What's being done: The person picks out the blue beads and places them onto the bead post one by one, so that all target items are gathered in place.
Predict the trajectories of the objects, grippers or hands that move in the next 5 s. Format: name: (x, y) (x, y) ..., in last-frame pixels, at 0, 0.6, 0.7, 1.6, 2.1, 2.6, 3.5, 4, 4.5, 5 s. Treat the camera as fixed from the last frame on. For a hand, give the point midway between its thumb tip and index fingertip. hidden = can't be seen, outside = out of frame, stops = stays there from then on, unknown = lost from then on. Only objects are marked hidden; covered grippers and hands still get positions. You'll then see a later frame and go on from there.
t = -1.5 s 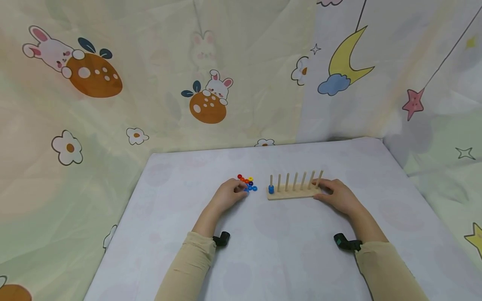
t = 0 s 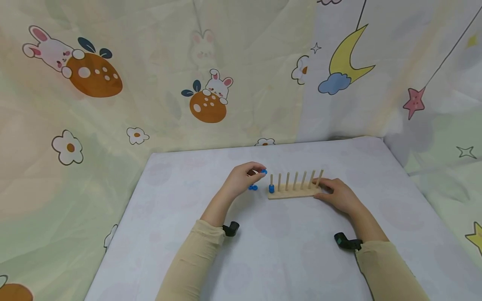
blue bead: (264, 172) (271, 172) (271, 172) (272, 178) (272, 183) stops
left hand: (267, 173) (274, 173) (274, 174) (275, 180) (274, 184) (274, 185) (251, 183) (247, 186) stops

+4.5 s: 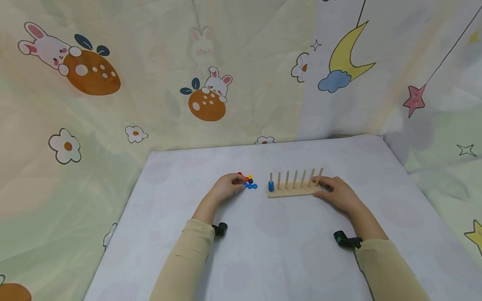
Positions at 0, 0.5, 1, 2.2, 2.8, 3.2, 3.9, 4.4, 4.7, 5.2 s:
blue bead: (246, 185) (246, 185) (245, 184) (250, 177) (265, 171) (270, 171) (271, 175) (271, 179) stops
left hand: (247, 185) (247, 186) (248, 186) (253, 178) (267, 172) (273, 173) (275, 177) (274, 181) (274, 183) (264, 181)

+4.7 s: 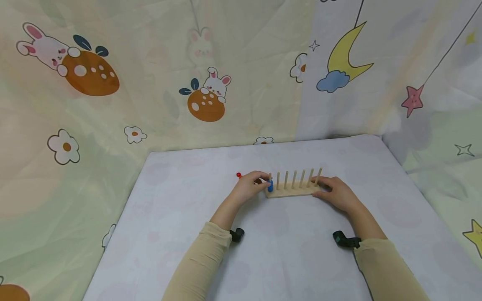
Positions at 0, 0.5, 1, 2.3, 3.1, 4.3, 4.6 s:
blue bead: (249, 187) (249, 187) (249, 187) (249, 188) (248, 185) (266, 171) (269, 171)
left hand: (273, 183) (264, 181) (249, 183) (251, 189) (250, 186) (269, 172) (273, 173)

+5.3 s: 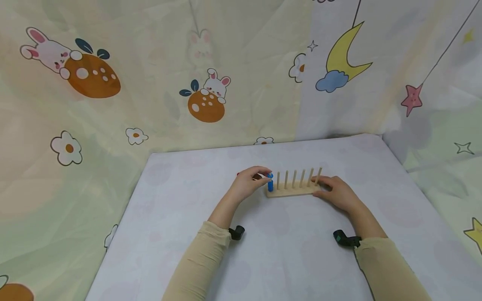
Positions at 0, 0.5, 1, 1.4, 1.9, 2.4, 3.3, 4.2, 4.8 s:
blue bead: (254, 186) (254, 186) (254, 186) (254, 186) (254, 186) (254, 187) (255, 176) (269, 171) (271, 176)
left hand: (273, 177) (271, 180) (265, 181) (255, 184) (256, 187) (257, 189) (258, 178) (273, 173) (274, 177)

